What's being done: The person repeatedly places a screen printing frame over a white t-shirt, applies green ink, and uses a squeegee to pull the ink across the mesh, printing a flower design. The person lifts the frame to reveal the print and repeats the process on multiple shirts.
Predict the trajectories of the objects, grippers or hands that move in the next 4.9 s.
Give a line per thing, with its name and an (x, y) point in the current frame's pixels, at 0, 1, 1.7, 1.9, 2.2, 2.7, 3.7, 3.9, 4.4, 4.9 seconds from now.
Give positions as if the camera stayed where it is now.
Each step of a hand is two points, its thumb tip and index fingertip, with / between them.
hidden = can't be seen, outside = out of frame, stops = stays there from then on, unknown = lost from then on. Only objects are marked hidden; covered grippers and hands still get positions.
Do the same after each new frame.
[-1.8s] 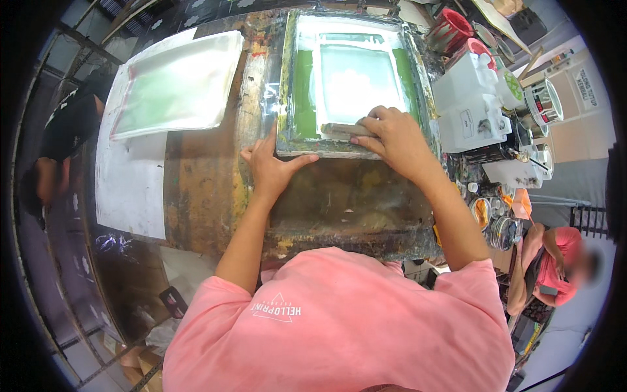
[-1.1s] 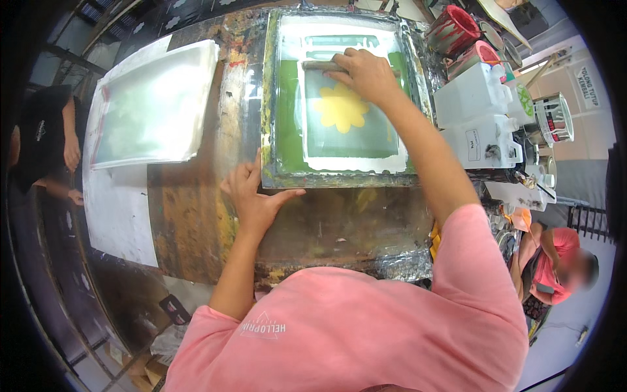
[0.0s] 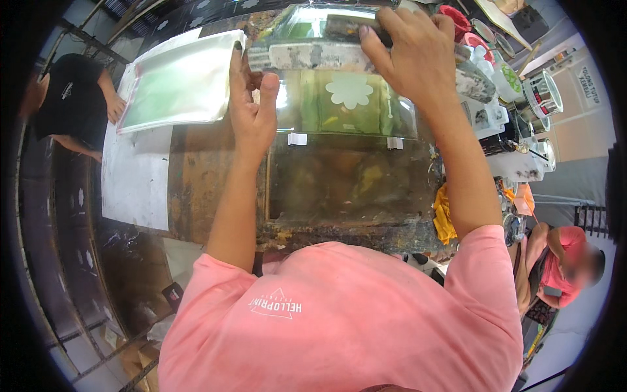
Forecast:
screen printing frame with green mesh: (361, 41) (335, 23) (355, 14) (354, 5) (339, 5) (333, 7) (355, 6) (354, 9) (347, 5) (347, 8)
wooden squeegee: (358, 27) hidden outside outside outside outside outside hidden hidden hidden
clear plastic sheet: (345, 100) (344, 90) (355, 83) (363, 67) (246, 64) (151, 84) (103, 152) stops
clear plastic sheet: hidden hidden hidden hidden hidden hidden (314, 88) (339, 88) (349, 94) (346, 93)
left hand: (279, 77)/(252, 56) (286, 127)/(274, 119) (292, 104)/(287, 105) (277, 73)/(274, 76) (161, 89)/(164, 97) (123, 122)/(108, 124) (351, 136)/(333, 104) (383, 156)/(367, 104) (394, 168)/(382, 113) (395, 166)/(386, 112)
right hand: (363, 35)/(387, 32) outside/(398, 0) outside/(392, 0) outside outside outside outside outside outside outside

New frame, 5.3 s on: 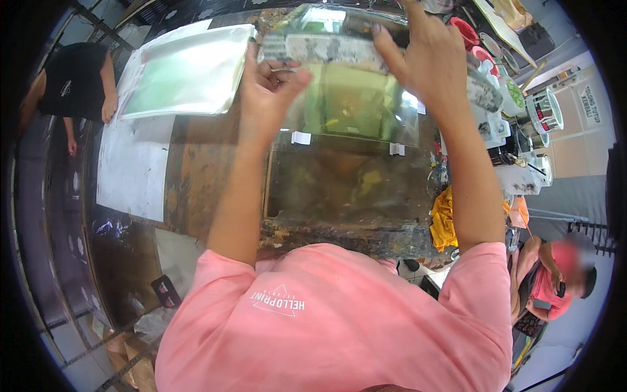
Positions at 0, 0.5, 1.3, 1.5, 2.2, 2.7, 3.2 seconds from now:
screen printing frame with green mesh: (362, 41) (360, 79) (360, 83) (361, 83) (379, 54) (374, 13) (361, 3)
wooden squeegee: (380, 27) (360, 118) (350, 41) (351, 41) (372, 56) outside outside
clear plastic sheet: (348, 102) (348, 102) (348, 102) (348, 102) (348, 102) (356, 92) (284, 57)
left hand: (320, 76)/(277, 53) (317, 149)/(288, 110) (313, 163)/(280, 117) (314, 163)/(278, 117) (308, 90)/(267, 63) (291, 111)/(286, 109) (186, 68)/(186, 67)
right hand: (383, 27)/(404, 11) (362, 126)/(371, 111) (345, 47)/(359, 47) (345, 45)/(356, 42) (372, 62)/(393, 57) outside/(409, 3) outside

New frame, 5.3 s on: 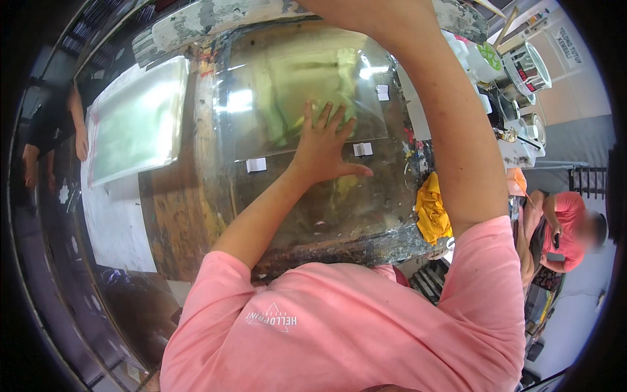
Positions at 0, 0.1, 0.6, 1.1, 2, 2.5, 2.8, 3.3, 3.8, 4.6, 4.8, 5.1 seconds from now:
screen printing frame with green mesh: (274, 10) (267, 10) (269, 16) (308, 84) (307, 83) (309, 83) (305, 77) (279, 23) (274, 4) (275, 14) stops
wooden squeegee: hidden hidden hidden (307, 137) (286, 31) (304, 114) (303, 122) outside outside outside outside outside
clear plastic sheet: (306, 100) (305, 98) (297, 105) hidden hidden hidden hidden (302, 98) (293, 91) (75, 167) stops
left hand: (368, 175)/(352, 117) (368, 173)/(352, 116) (335, 129)/(298, 90) (275, 171)/(238, 145) (280, 180)/(232, 141) (278, 175)/(231, 142) (262, 153)/(222, 130) (236, 150)/(211, 142) (220, 93)/(219, 89) (137, 256)/(126, 248) (264, 315)/(257, 318) (268, 288)/(265, 294)
right hand: outside outside outside (311, 145)/(318, 129) (283, 38)/(292, 30) (304, 126)/(315, 110) (305, 131)/(319, 113) outside outside outside outside outside

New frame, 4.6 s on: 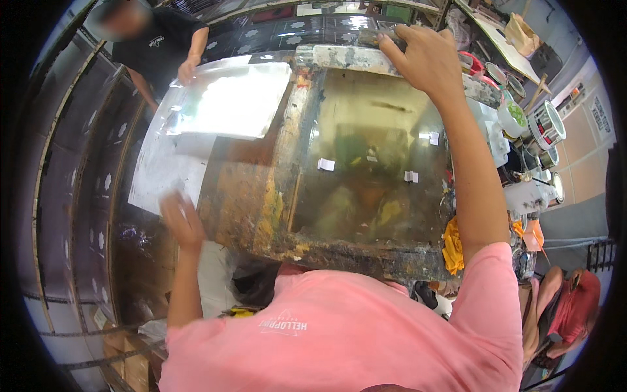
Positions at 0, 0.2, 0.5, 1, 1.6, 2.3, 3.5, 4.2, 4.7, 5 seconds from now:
screen printing frame with green mesh: (377, 57) (379, 57) (376, 57) (375, 56) (374, 74) (375, 66) (385, 46) (382, 46) (380, 46) (379, 94)
wooden squeegee: (384, 39) (387, 38) (380, 39) (384, 38) (380, 56) (383, 51) hidden hidden hidden (379, 106)
clear plastic sheet: hidden hidden hidden hidden hidden (226, 104) (373, 119) (375, 126) (370, 125) (368, 151)
left hand: (188, 198)/(180, 188) (269, 314)/(261, 314) (283, 293)/(277, 298) (288, 273)/(283, 281) (285, 277)/(281, 286) (235, 148)/(235, 150) (406, 191)/(394, 146) (410, 199)/(399, 154) (403, 175)/(391, 143) (340, 129)/(317, 107)
right hand: (382, 40)/(401, 37) (385, 41)/(404, 39) (380, 39)/(401, 41) (383, 37)/(406, 45) (379, 55)/(402, 58) (383, 51)/(401, 50) (383, 21)/(408, 36) (385, 15)/(409, 31) (388, 23)/(412, 37) (376, 111)/(393, 102)

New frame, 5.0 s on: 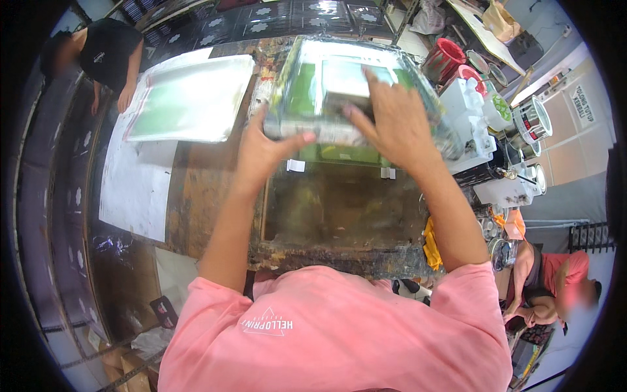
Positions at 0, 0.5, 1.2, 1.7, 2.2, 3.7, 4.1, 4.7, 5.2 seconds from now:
screen printing frame with green mesh: (353, 88) (351, 112) (350, 110) (355, 106) (362, 58) (341, 30) (339, 29) (356, 30) (365, 34)
wooden squeegee: (353, 102) (343, 170) (343, 62) (347, 156) (360, 47) (373, 9) (365, 10) hidden hidden
clear plastic sheet: hidden hidden hidden hidden hidden (194, 104) (193, 101) (341, 116) (341, 128)
left hand: (309, 132)/(282, 105) (311, 190)/(281, 152) (313, 191)/(276, 145) (311, 182)/(275, 143) (287, 131)/(256, 112) (212, 134)/(203, 118) (180, 99)/(188, 97) (384, 190)/(371, 141) (393, 194)/(378, 147)
right hand: (349, 108)/(368, 97) (346, 181)/(349, 168) (339, 64)/(347, 59) (343, 162)/(359, 150) (363, 46)/(383, 45) (373, 8)/(399, 19) (366, 11)/(391, 17) (365, 2)/(393, 22) outside/(396, 16)

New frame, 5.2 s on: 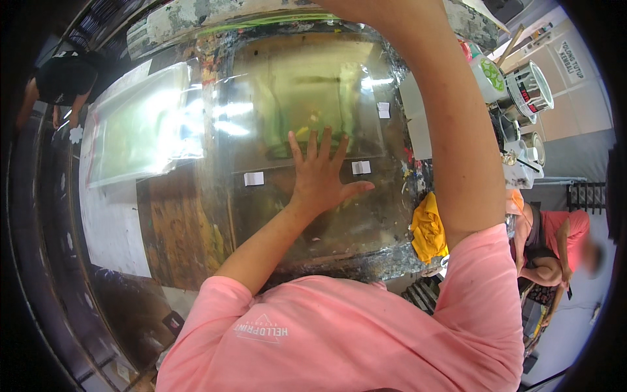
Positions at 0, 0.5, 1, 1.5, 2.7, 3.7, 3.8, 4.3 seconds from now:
screen printing frame with green mesh: (284, 12) (268, 11) (268, 18) (303, 97) (306, 102) (284, 21) (276, 18) (264, 18)
wooden squeegee: hidden hidden hidden (307, 155) (296, 85) outside outside outside
clear plastic sheet: (302, 118) (304, 119) (301, 117) (301, 117) (301, 117) (301, 117) (302, 115) (283, 98)
left hand: (370, 188)/(345, 135) (371, 189)/(345, 138) (328, 156)/(295, 121) (272, 189)/(234, 158) (277, 202)/(230, 162) (274, 179)/(231, 156) (286, 183)/(240, 159) (217, 128)/(196, 111)
right hand: outside outside outside (306, 167)/(318, 150) (294, 96)/(307, 84) outside outside outside

